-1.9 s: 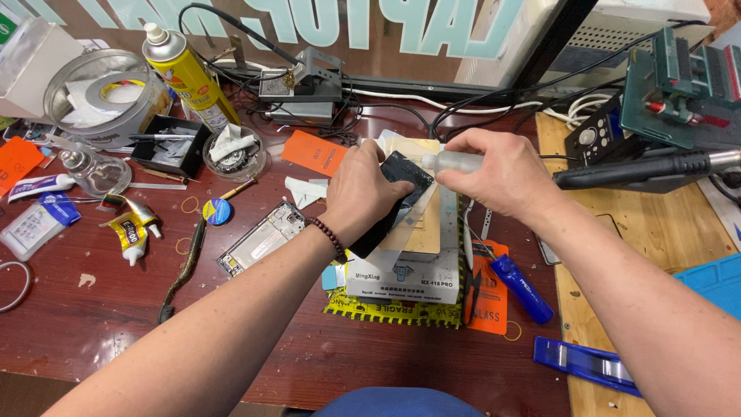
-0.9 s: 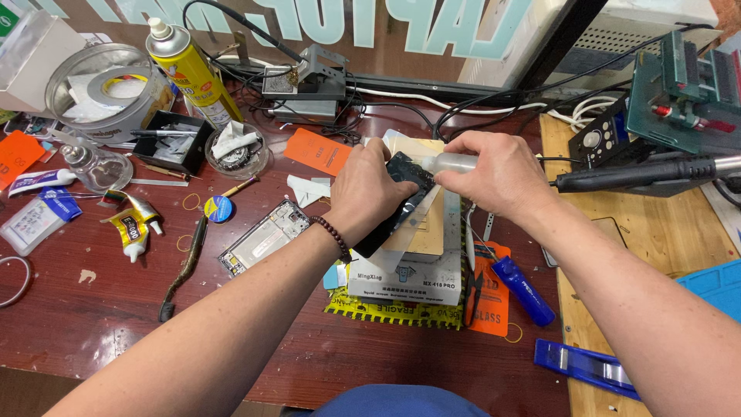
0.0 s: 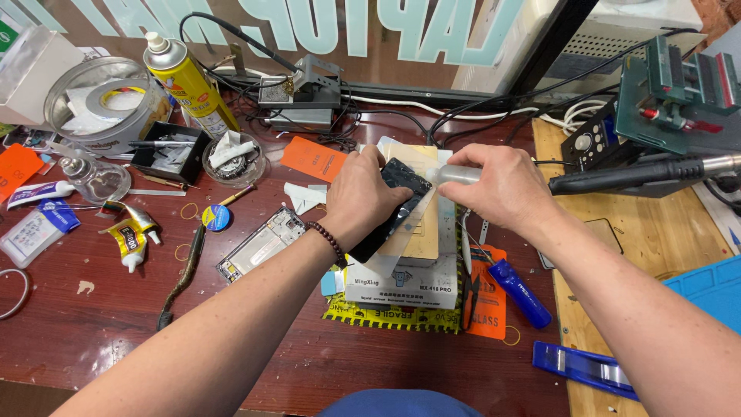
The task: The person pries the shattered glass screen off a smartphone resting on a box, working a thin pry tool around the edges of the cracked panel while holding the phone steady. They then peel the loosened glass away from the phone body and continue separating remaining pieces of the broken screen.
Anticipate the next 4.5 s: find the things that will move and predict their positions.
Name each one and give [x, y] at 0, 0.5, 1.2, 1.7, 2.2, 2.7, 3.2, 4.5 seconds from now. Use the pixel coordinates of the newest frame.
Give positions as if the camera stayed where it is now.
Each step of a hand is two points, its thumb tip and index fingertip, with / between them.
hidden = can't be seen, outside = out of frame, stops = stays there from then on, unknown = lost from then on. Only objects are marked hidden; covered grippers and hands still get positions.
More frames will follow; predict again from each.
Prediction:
small translucent squeeze bottle: [456, 175] [481, 187] [500, 188] [550, 223] [526, 214] stops
white cleaning cloth: [304, 197] [304, 197] [304, 197] [304, 197] [304, 197] [304, 197] [304, 197] [355, 122]
left hand: [409, 195]/[378, 166] [406, 195]/[376, 165] [405, 194]/[374, 166] [395, 191]/[368, 163] [402, 195]/[365, 159] [417, 209]/[390, 175] [425, 208]/[395, 171] [338, 123]/[332, 122]
right hand: [445, 189]/[453, 166] [457, 200]/[464, 176] [473, 188]/[478, 162] [519, 227]/[532, 205] [531, 234]/[546, 198] [425, 160]/[445, 145] [407, 166]/[444, 128] [420, 107]/[422, 91]

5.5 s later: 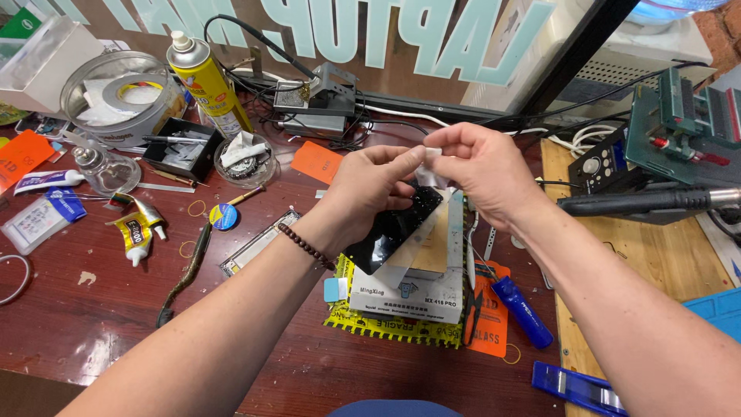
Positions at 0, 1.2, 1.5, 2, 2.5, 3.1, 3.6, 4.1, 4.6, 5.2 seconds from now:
white cleaning cloth: [428, 168] [349, 138] [350, 134] [282, 139] [339, 137] [450, 170] [425, 188] [423, 184] [431, 187] [431, 187]
left hand: [412, 155]/[413, 160] [341, 125]/[356, 111] [334, 119]/[358, 116] [282, 119]/[287, 124] [322, 108]/[326, 112] [423, 198]/[402, 165] [425, 212]/[407, 180] stops
right hand: [429, 158]/[426, 145] [368, 122]/[366, 126] [372, 116]/[375, 118] [369, 105]/[374, 130] [349, 130]/[348, 130] [446, 158]/[443, 150] [429, 182]/[414, 177] [432, 183]/[418, 179] [438, 180]/[424, 175] [437, 178]/[423, 173]

